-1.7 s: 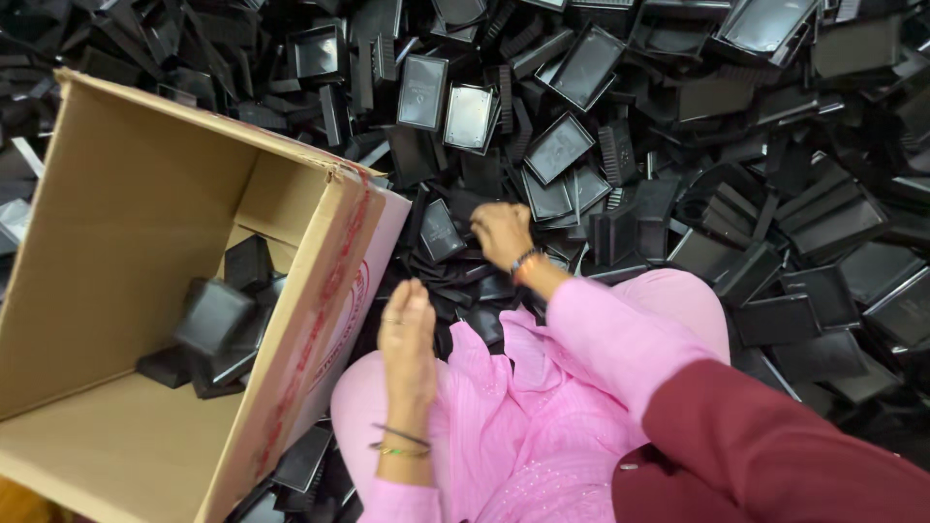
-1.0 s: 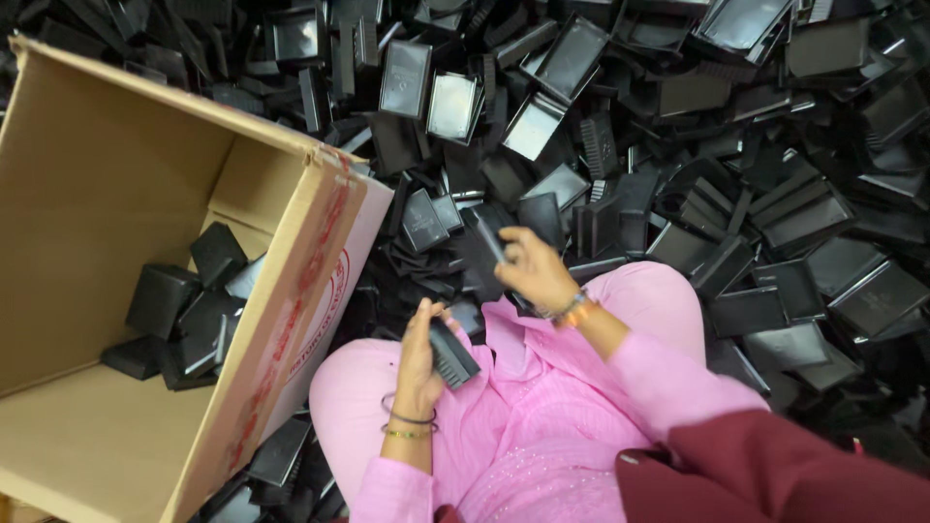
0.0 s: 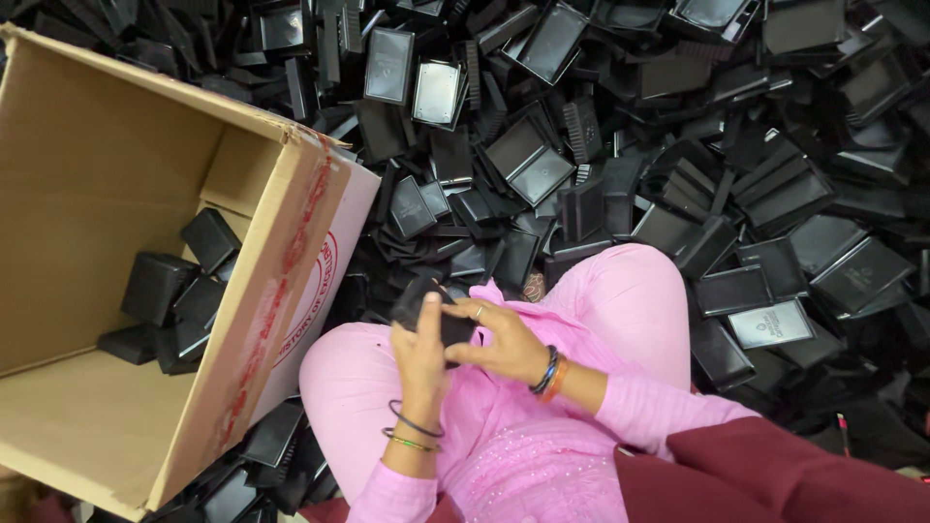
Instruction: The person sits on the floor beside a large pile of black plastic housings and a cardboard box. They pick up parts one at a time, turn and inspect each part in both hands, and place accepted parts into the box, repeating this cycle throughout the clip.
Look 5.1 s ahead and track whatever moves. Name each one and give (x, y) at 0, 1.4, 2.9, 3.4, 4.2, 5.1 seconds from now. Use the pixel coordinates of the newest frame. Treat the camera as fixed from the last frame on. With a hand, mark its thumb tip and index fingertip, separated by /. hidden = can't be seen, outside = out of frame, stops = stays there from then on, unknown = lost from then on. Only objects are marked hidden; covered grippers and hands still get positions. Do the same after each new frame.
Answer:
black plastic housing tray: hidden (477, 346) (439, 326) (438, 332) hidden hidden
black plastic housing lid: hidden (464, 245) (442, 313) (441, 326) (150, 332) (150, 332)
black plastic housing tray: hidden hidden hidden hidden (570, 207) (532, 378)
left hand: (432, 296)/(432, 284) (442, 289)/(477, 297) (366, 287)/(423, 266) (369, 293)/(424, 283) (402, 290)/(378, 272) (527, 408)/(513, 394)
right hand: (452, 349)/(449, 307) (492, 259)/(491, 260) (460, 358)/(453, 315) (462, 376)/(451, 324) (568, 227)/(594, 172) (587, 199)/(624, 158)

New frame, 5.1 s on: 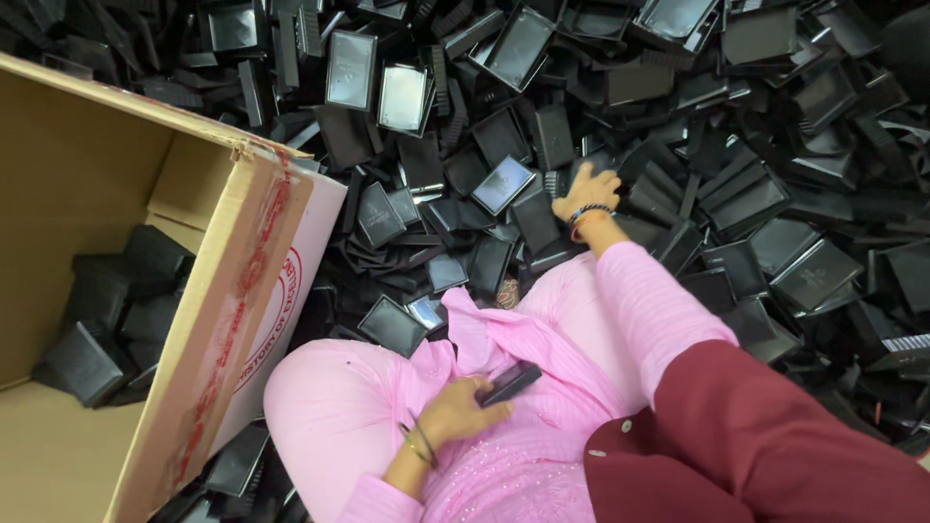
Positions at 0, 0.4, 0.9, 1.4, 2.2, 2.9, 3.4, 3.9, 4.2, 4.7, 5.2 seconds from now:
black plastic housing tray: (509, 384) (519, 373) (435, 331) (434, 337) (105, 321) hidden hidden hidden hidden hidden hidden
ribbed black plastic housing lid: hidden (611, 263) (470, 302) (442, 323) (107, 306) hidden hidden hidden hidden hidden hidden
black plastic housing tray: hidden hidden hidden hidden hidden (388, 334) (434, 332) (426, 322) (149, 344) hidden hidden
ribbed black plastic housing lid: hidden hidden hidden hidden hidden (536, 205) (442, 298) (429, 313) (148, 329) hidden hidden
black plastic housing tray: hidden hidden hidden hidden hidden hidden hidden hidden hidden (446, 295) (415, 329)
left hand: (504, 415)/(490, 400) (527, 401)/(509, 349) (400, 314)/(421, 284) (387, 296)/(425, 275) (137, 356)/(62, 362) (333, 297)/(381, 276) (392, 286)/(437, 282) (377, 286)/(406, 292) (134, 354)/(63, 388) (450, 278)/(427, 270) (354, 294)/(403, 277)
right hand: (558, 202)/(593, 161) (610, 292)/(615, 252) (470, 331)/(473, 284) (446, 354)/(443, 310) (512, 231)/(545, 186) (499, 224)/(538, 184) (459, 333)/(451, 291) (452, 359)/(454, 321) (462, 243)/(455, 192) (449, 307)/(458, 288) (494, 199)/(506, 164)

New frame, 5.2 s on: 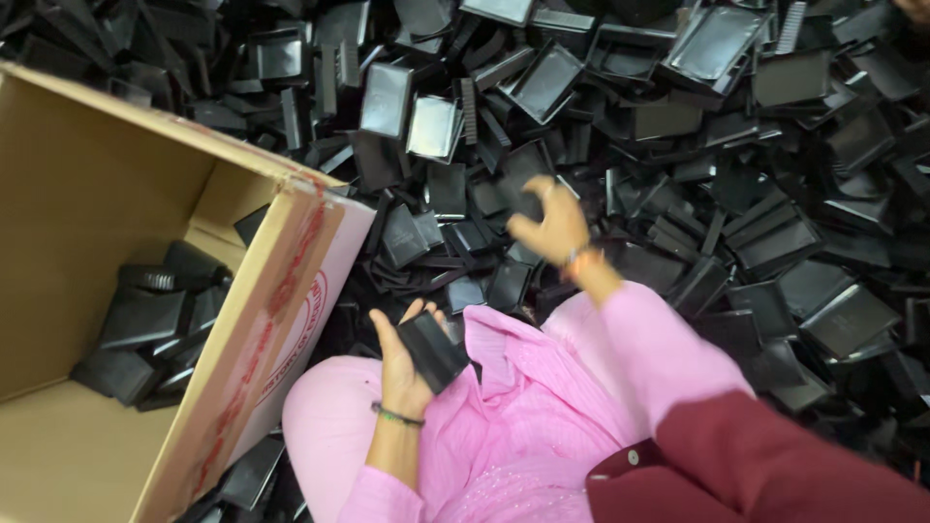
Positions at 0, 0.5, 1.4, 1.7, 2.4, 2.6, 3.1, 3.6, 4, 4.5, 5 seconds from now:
ribbed black plastic housing lid: (523, 186) (444, 338) hidden hidden hidden hidden hidden hidden hidden hidden hidden
black plastic housing tray: hidden hidden (614, 231) (487, 397) (457, 366) (455, 359) (452, 347) (421, 334) hidden hidden hidden
black plastic housing lid: hidden hidden hidden hidden (473, 338) (468, 326) (449, 332) (421, 324) (90, 316) hidden hidden
left hand: (375, 313)/(422, 297) (380, 308)/(425, 301) (426, 316)/(424, 302) (485, 364)/(512, 364) (439, 309)/(460, 315) (404, 315)/(434, 289) (458, 322)/(429, 288) (436, 332)/(410, 315) (384, 267)/(353, 244) (430, 70)/(362, 32) (414, 125)/(394, 77)
right hand: (517, 225)/(529, 191) (450, 384)/(442, 326) (604, 228)/(611, 209) (491, 320)/(485, 312) (485, 387)/(484, 350) (467, 357)/(473, 320) (464, 369)/(465, 317) (464, 354)/(457, 326) (490, 128)/(497, 105) (473, 87)/outside (496, 110)/(506, 110)

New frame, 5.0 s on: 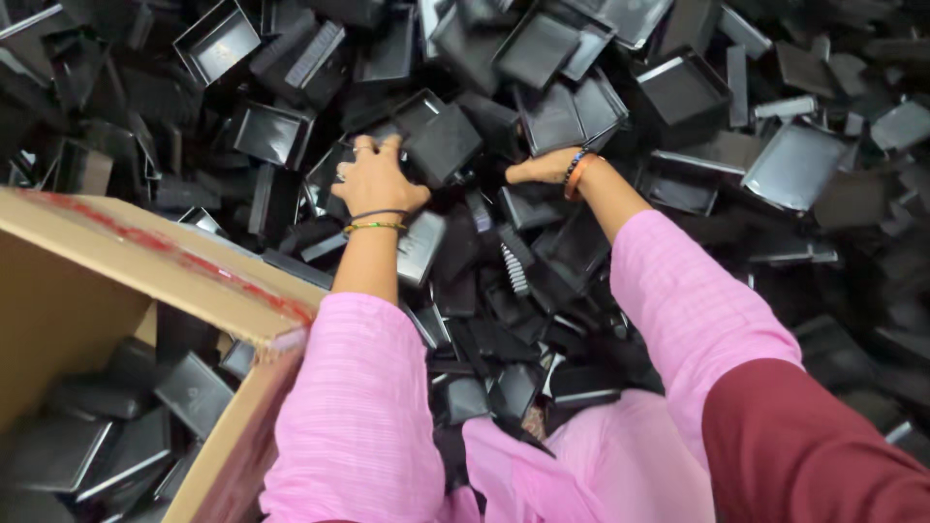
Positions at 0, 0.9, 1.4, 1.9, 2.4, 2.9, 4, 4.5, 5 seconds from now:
black plastic housing tray: hidden hidden outside outside (422, 450) outside hidden hidden hidden
black plastic housing lid: hidden hidden hidden hidden hidden (440, 503) (131, 405) hidden hidden
black plastic housing tray: hidden hidden hidden hidden hidden hidden (454, 496) outside outside
black plastic housing lid: hidden hidden hidden hidden hidden hidden hidden (431, 398) (428, 485)
left hand: (418, 197)/(399, 144) (424, 350)/(436, 326) (394, 507)/(457, 500) (377, 521)/(372, 503) (423, 426)/(413, 423) (349, 490)/(414, 435) (401, 497)/(404, 451) (351, 508)/(344, 476) (330, 510)/(389, 443)
right hand: (506, 181)/(515, 177) (506, 315)/(509, 293) outside (477, 393)/(473, 388) (493, 456)/(507, 398) outside/(448, 481) (493, 464)/(484, 451) (434, 422)/(446, 408) outside/(441, 510)

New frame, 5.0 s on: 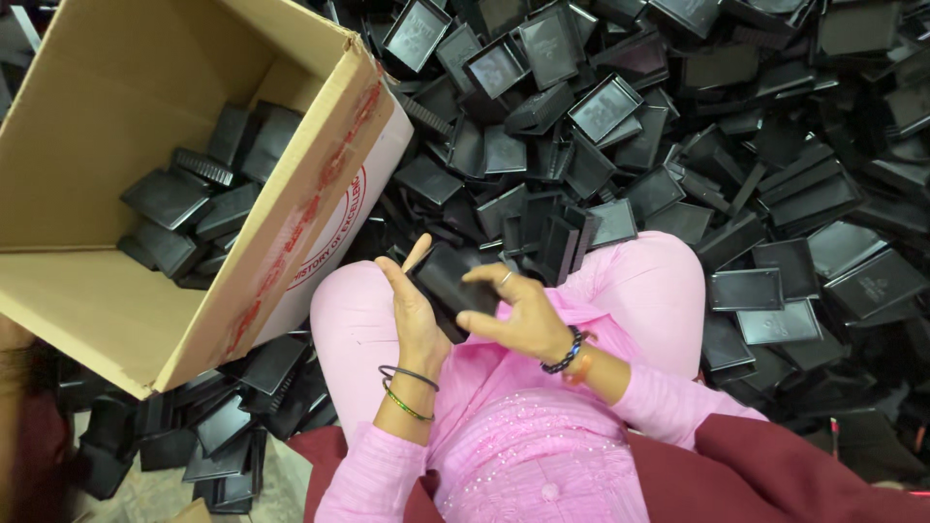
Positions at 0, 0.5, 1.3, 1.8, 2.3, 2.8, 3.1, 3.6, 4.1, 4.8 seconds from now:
black plastic housing lid: (456, 283) (440, 301) (147, 258) (147, 258) (147, 258) (147, 258) (147, 258) hidden hidden hidden
black plastic housing tray: hidden hidden (540, 199) (417, 306) (465, 310) (456, 286) (445, 300) hidden hidden hidden
black plastic housing lid: hidden hidden hidden hidden (475, 250) (463, 275) (443, 291) (127, 235) stops
black plastic housing tray: hidden hidden hidden hidden hidden hidden hidden (532, 249) (440, 312) (457, 327)
left hand: (381, 263)/(427, 238) (447, 286)/(431, 249) (518, 368)/(516, 353) (393, 274)/(396, 252) (455, 253)/(459, 259) (424, 248)/(435, 230) (444, 267)/(438, 242) (420, 241)/(434, 231) (425, 275)/(422, 267) (438, 284)/(447, 285)
right hand: (465, 320)/(467, 280) (468, 325)/(462, 288) (539, 210)/(548, 216) (449, 241)/(461, 228) (478, 278)/(494, 222) (460, 317)/(462, 263) (466, 309)/(461, 280) (551, 238)/(553, 234) (496, 192)/(500, 189) (556, 208)/(559, 203)

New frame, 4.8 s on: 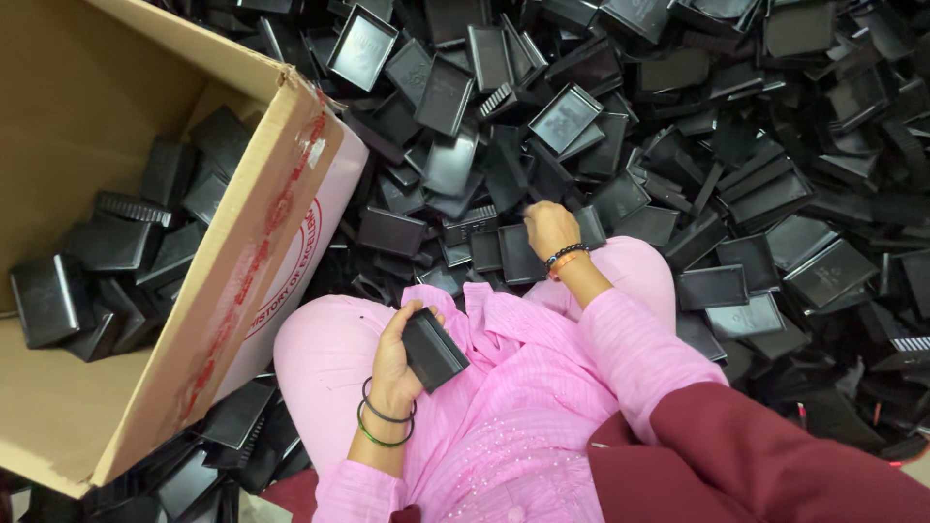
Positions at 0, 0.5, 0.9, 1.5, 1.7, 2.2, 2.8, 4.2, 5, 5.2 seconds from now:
black plastic housing tray: (433, 349) (434, 343) (443, 341) (455, 330) (445, 317) (438, 324) hidden hidden hidden hidden
black plastic housing lid: hidden hidden hidden (466, 270) (461, 281) (438, 312) (105, 203) hidden hidden hidden
ribbed black plastic housing lid: (471, 222) (471, 222) (471, 222) (471, 222) (471, 222) (471, 222) (454, 231) (430, 313) (100, 237) (53, 223)
black plastic housing tray: hidden hidden hidden hidden hidden hidden hidden (418, 324) (103, 252) hidden
left hand: (409, 306)/(419, 305) (418, 302)/(424, 299) (428, 297)/(434, 297) (452, 274)/(451, 282) (400, 273)/(431, 265) (433, 297)/(422, 270) (323, 261)/(339, 244) (349, 288)/(391, 258) (270, 256)/(292, 221) (417, 278)/(370, 255)
right hand: (523, 215)/(525, 209) (507, 214)/(514, 206) (515, 228)/(513, 214) (473, 281)/(484, 239) (463, 322)/(468, 269) (456, 349)/(452, 303) (462, 242)/(468, 229) (439, 351)/(433, 294) (454, 221)/(450, 201) (444, 268)/(444, 253)

